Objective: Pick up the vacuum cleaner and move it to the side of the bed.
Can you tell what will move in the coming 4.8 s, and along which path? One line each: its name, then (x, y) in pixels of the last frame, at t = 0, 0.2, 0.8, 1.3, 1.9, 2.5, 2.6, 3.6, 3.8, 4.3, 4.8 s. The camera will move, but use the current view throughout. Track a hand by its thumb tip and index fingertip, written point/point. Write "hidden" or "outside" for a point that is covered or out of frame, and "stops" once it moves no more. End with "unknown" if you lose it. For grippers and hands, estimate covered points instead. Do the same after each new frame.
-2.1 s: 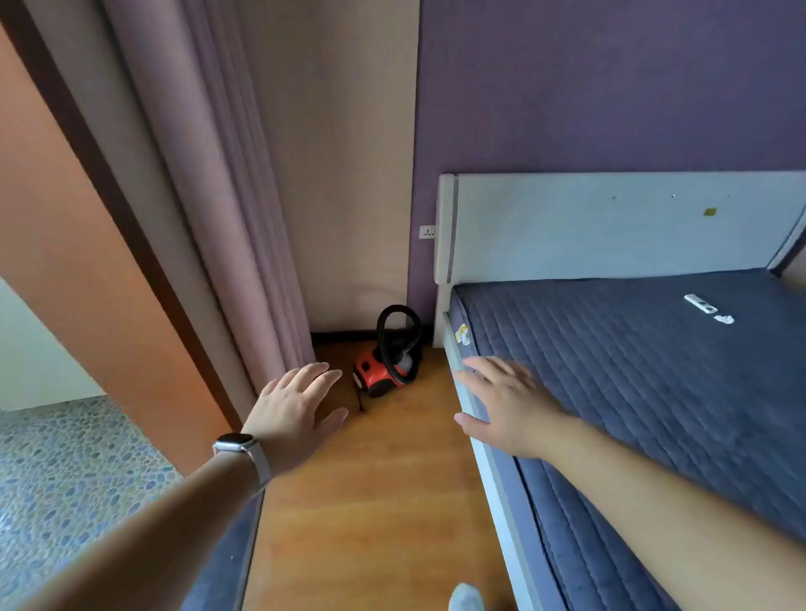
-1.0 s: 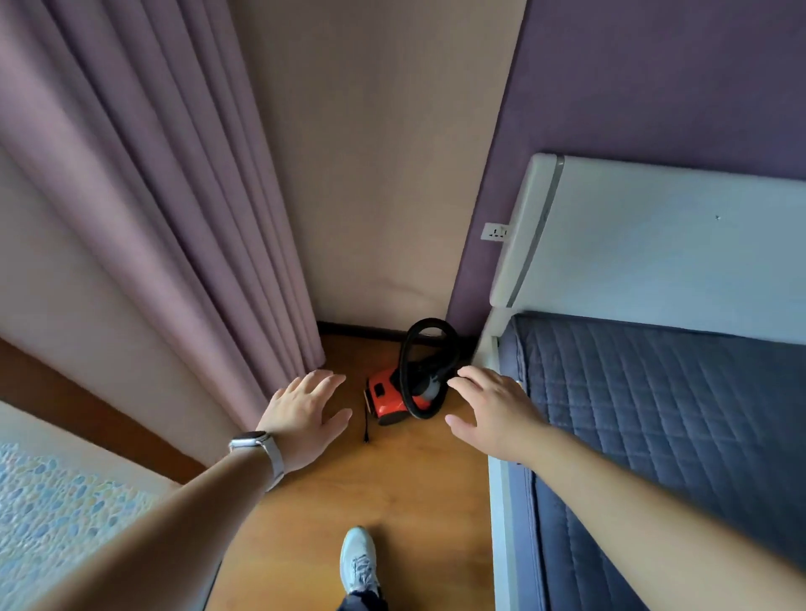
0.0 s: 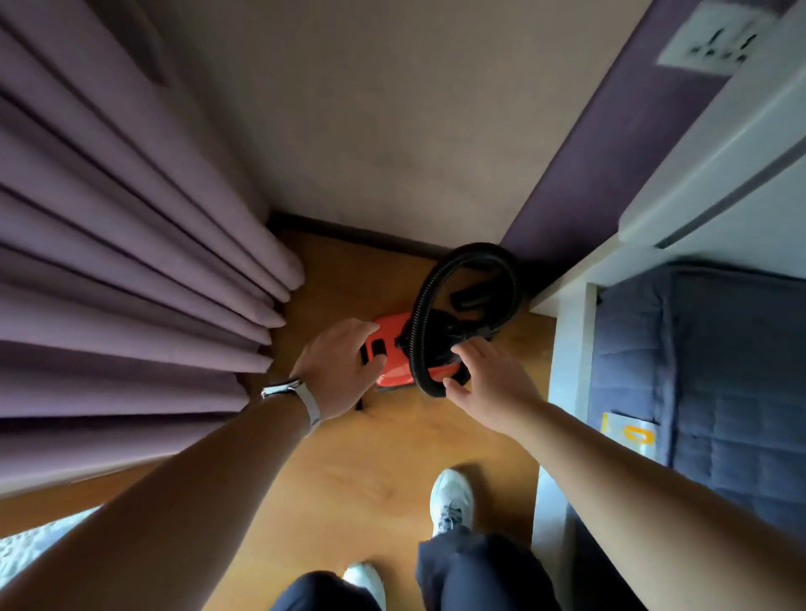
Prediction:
red and black vacuum cleaner: (412, 349) (412, 349) (414, 345) (420, 349) (423, 349) (416, 359) (412, 365) outside hidden hidden hidden
black power plug with cord: (359, 406) (359, 406) (359, 406) (359, 406) (357, 409) (356, 412) (355, 414) outside outside outside outside
left hand: (385, 355)/(376, 327) (392, 362)/(387, 337) (395, 365)/(389, 344) (422, 354)/(417, 332) (449, 334)/(431, 326) (446, 339)/(419, 333) (443, 342)/(417, 334) unknown
right hand: (444, 380)/(452, 352) (428, 385)/(434, 361) (402, 377)/(413, 352) (446, 361)/(454, 340) (475, 350)/(483, 337) (466, 354)/(473, 341) (464, 358)/(472, 345) unknown

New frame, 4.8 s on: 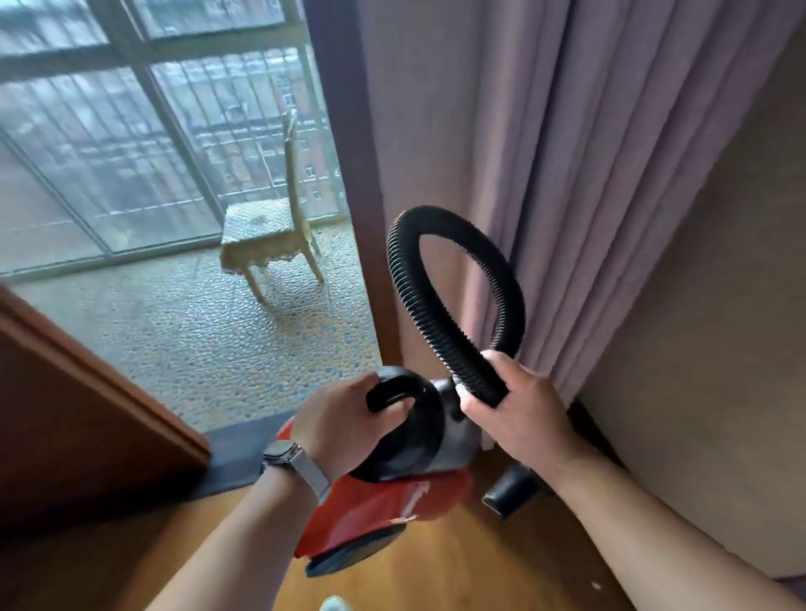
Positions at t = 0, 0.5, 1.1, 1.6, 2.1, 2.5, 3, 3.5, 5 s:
red and black vacuum cleaner: (382, 466) (153, 561) outside outside outside outside hidden hidden hidden
left hand: (408, 397)/(377, 400) (156, 460)/(146, 444) outside outside outside outside unknown
right hand: (465, 393)/(472, 369) (212, 439)/(210, 411) outside outside outside outside unknown

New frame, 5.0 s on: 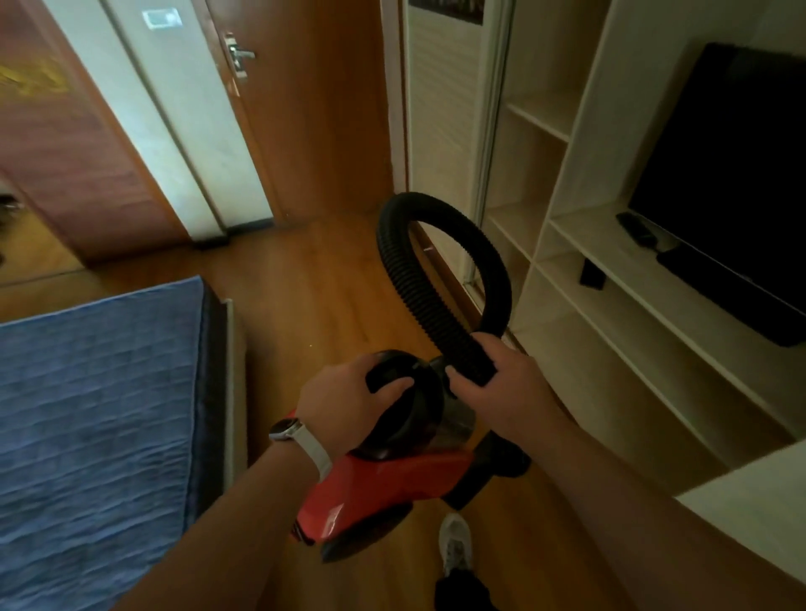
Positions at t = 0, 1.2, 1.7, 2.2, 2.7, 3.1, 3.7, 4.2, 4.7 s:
red and black vacuum cleaner: (384, 447) (304, 196) (271, 163) (232, 130) (178, 132) (134, 122) (100, 111) (45, 122) outside
left hand: (408, 374)/(383, 359) (308, 168)/(297, 172) (270, 138)/(261, 145) (226, 108)/(218, 113) (173, 113)/(167, 123) (132, 109)/(122, 119) (89, 105)/(83, 114) (25, 114)/(21, 119) outside
right hand: (447, 371)/(455, 362) (327, 152)/(329, 147) (286, 126)/(288, 124) (238, 99)/(240, 97) (183, 105)/(181, 100) (142, 98)/(141, 94) (94, 91)/(93, 82) (30, 104)/(29, 101) outside

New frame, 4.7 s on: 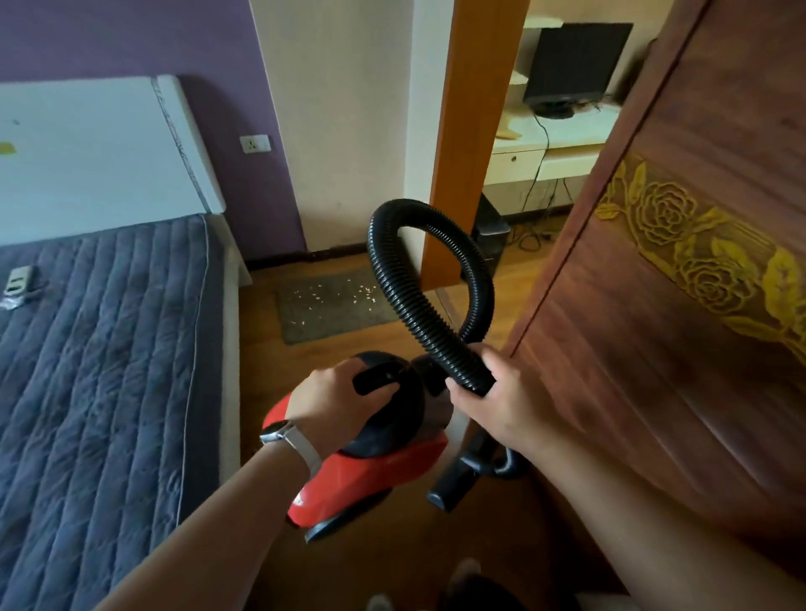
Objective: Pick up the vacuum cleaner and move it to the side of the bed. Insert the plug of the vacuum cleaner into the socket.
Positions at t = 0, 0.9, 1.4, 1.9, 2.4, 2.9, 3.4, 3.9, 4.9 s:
red and black vacuum cleaner: (363, 435) (345, 240) (283, 228) (269, 248) (289, 297) (294, 326) (291, 331) (286, 339) (294, 324)
black power plug with cord: hidden (345, 303) hidden hidden hidden hidden hidden hidden (280, 383)
left hand: (394, 380)/(373, 373) (339, 236)/(325, 238) (296, 225)/(286, 235) (283, 248)/(277, 258) (296, 298)/(289, 305) (292, 325)/(289, 329) (292, 331)/(289, 330) (282, 357)/(273, 360) (268, 356)/(272, 355)
right hand: (450, 381)/(455, 356) (369, 221)/(366, 214) (316, 209)/(316, 205) (303, 238)/(305, 235) (304, 285)/(308, 284) (295, 310)/(297, 305) (292, 321)/(286, 313) (286, 342)/(285, 339) (299, 320)/(299, 317)

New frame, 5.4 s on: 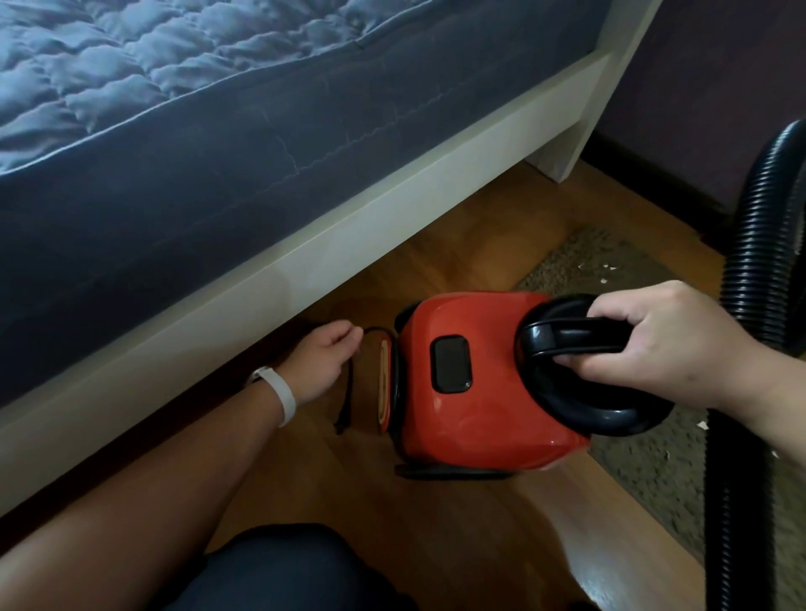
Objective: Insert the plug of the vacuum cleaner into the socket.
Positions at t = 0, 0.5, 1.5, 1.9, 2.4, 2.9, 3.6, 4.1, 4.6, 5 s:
red and black vacuum cleaner: (501, 378) (505, 367) (470, 399) (454, 413) (455, 422) (453, 447) stops
black power plug with cord: (341, 422) (377, 417) (318, 307) (326, 331) (337, 312) (395, 275) (414, 100) hidden hidden hidden
left hand: (361, 330)/(360, 356) (362, 374)/(339, 404) (348, 297)/(347, 309) (357, 325)/(352, 334) (363, 309)/(370, 319) (420, 283)/(430, 285) outside/(496, 77) unknown
right hand: (561, 370)/(581, 356) (544, 351)/(568, 344) (500, 388)/(533, 378) (473, 399)/(501, 392) (455, 390)/(476, 358) (431, 300)/(461, 321) (529, 87)/(554, 164) unknown

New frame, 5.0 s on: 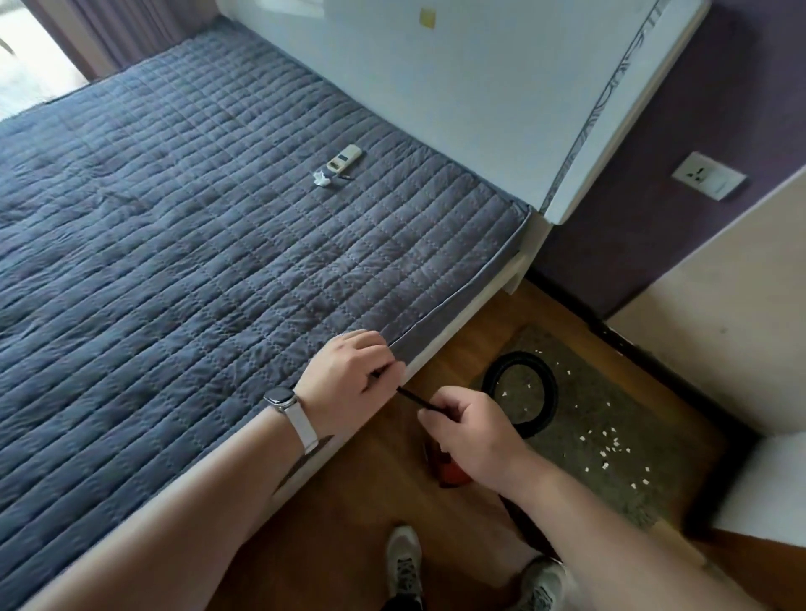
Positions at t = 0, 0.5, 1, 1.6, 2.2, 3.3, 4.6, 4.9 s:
black power plug with cord: (378, 374) (381, 330) (501, 121) (670, 75) (676, 151) (687, 181) stops
left hand: (401, 352)/(380, 377) (416, 328)/(426, 345) (541, 143)/(552, 147) (678, 115)/(690, 109) (672, 160)/(680, 169) (684, 185)/(686, 198) (650, 227)/(653, 219) (626, 260)/(628, 245)
right hand: (418, 410)/(426, 435) (452, 378)/(478, 409) (554, 297)/(568, 331) (675, 146)/(666, 169) (641, 196)/(641, 203) (655, 217)/(651, 222) (647, 239)/(650, 239) (642, 270)/(656, 265)

